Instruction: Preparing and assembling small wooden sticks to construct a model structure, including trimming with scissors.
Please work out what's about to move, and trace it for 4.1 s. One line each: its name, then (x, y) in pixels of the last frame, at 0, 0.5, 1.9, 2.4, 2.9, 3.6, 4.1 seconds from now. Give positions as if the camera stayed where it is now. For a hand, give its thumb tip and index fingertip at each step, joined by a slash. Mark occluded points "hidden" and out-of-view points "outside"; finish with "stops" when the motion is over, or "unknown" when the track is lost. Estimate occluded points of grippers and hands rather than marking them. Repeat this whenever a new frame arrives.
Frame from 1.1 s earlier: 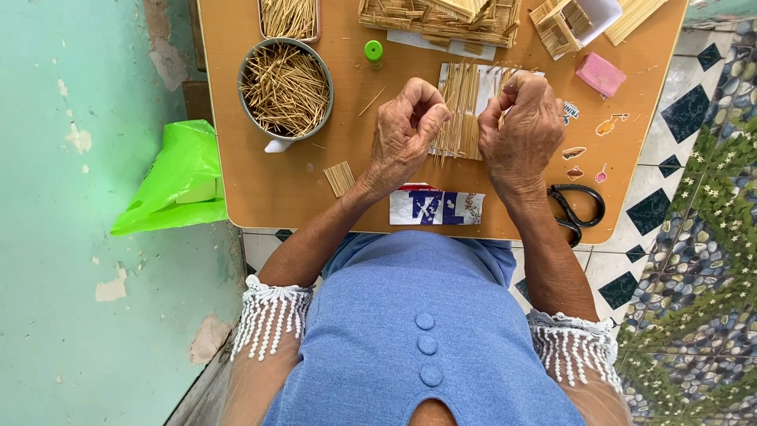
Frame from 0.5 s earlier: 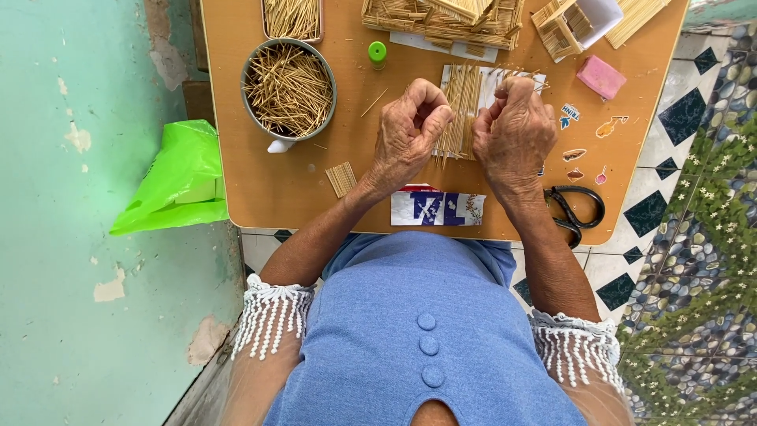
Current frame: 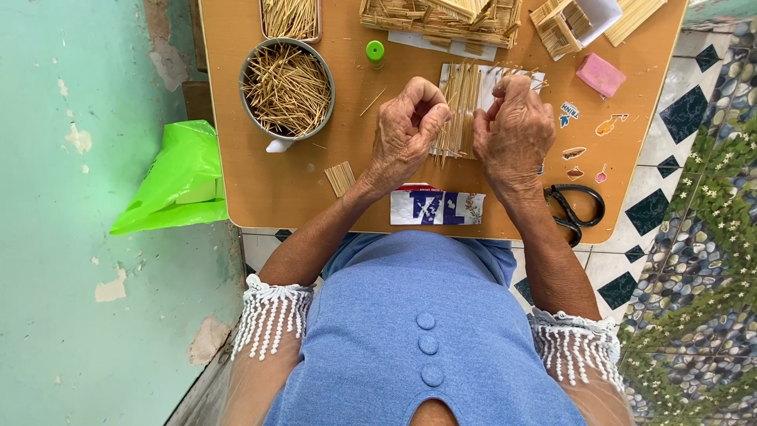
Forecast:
thin wooden toothpick: hidden hidden hidden hidden (515, 87) (583, 101) (553, 124)
left hand: (445, 106)/(441, 113) (445, 106)/(440, 114) (454, 106)/(447, 113) (452, 106)/(445, 113) (454, 104)/(450, 112) (529, 86)/(527, 80) (498, 192)/(485, 114)
right hand: (486, 115)/(500, 97) (493, 118)/(493, 100) (505, 116)/(491, 89) (507, 117)/(491, 92) (523, 92)/(524, 83) (618, 107)/(642, 104) (581, 126)/(588, 130)

